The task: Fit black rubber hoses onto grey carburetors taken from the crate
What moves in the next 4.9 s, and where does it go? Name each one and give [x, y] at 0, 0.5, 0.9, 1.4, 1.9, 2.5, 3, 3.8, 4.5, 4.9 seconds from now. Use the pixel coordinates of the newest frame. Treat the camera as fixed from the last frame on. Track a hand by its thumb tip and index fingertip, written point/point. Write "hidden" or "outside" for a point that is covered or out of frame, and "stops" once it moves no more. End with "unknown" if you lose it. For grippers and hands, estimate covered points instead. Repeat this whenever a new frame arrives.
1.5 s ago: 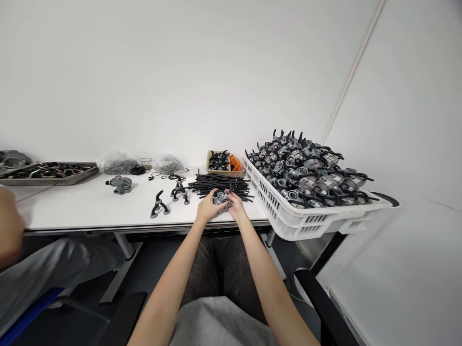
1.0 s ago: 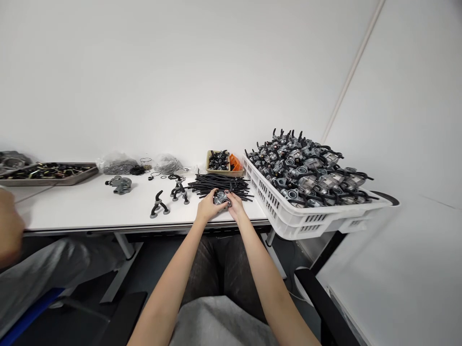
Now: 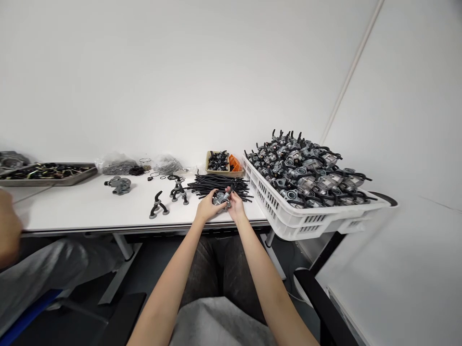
black rubber hose: hidden hidden hidden hidden hidden hidden hidden hidden [235, 170] [249, 232]
left hand: [225, 202]/[218, 190] [222, 198]/[220, 190] [223, 199]/[221, 191] [222, 198]/[220, 191] [222, 197]/[221, 191] [220, 194]/[220, 192] [222, 198]/[222, 193] [223, 203]/[219, 198] [214, 195]/[212, 196] [210, 192]/[208, 194]
right hand: [230, 191]/[228, 189] [230, 192]/[232, 191] [232, 190]/[232, 188] [230, 193]/[230, 188] [229, 194]/[232, 189] [230, 194]/[231, 189] [228, 195]/[228, 189] [233, 164]/[233, 162] [231, 181]/[235, 175] [221, 210]/[222, 209]

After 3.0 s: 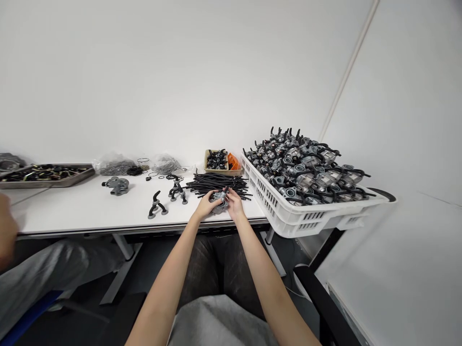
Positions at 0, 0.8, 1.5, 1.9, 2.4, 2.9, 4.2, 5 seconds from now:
black rubber hose: hidden hidden [233, 169] [248, 230] [248, 236] [243, 237] [245, 207] [217, 206]
left hand: [221, 196]/[221, 192] [221, 201]/[217, 196] [213, 193]/[211, 195] stops
right hand: [227, 193]/[227, 188] [231, 162]/[232, 161] [229, 180]/[233, 173] [220, 209]/[220, 208] [223, 212]/[223, 213] [222, 211]/[221, 213] [216, 203]/[219, 202] [215, 199]/[218, 192]

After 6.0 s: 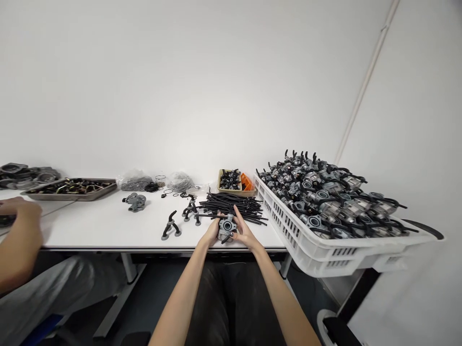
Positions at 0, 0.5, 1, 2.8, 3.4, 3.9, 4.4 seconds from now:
black rubber hose: [228, 236] [222, 226] [226, 216] [226, 217] [228, 221] [230, 222] [232, 226]
left hand: [224, 212]/[229, 215] [225, 214]/[231, 217] [225, 214]/[230, 217] [224, 212]/[222, 208] [228, 214]/[226, 209] [227, 214]/[225, 209] unknown
right hand: [231, 235]/[235, 205] [236, 225]/[242, 204] [236, 223]/[240, 206] [233, 227]/[237, 228] [232, 225]/[234, 212] [231, 228]/[233, 212] [236, 222]/[235, 212]

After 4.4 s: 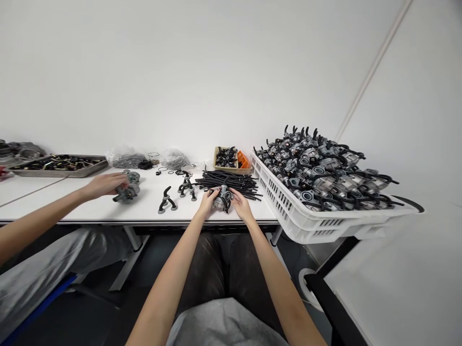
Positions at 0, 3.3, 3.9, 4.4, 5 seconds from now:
grey metal carburetor: [222, 200] [352, 155] [353, 156] [339, 144] hidden
black rubber hose: [226, 201] [365, 151] [366, 153] hidden hidden
right hand: [230, 197]/[230, 188] [364, 157]/[357, 140] [360, 160]/[365, 139] [362, 183]/[379, 164] [237, 196]/[232, 193]

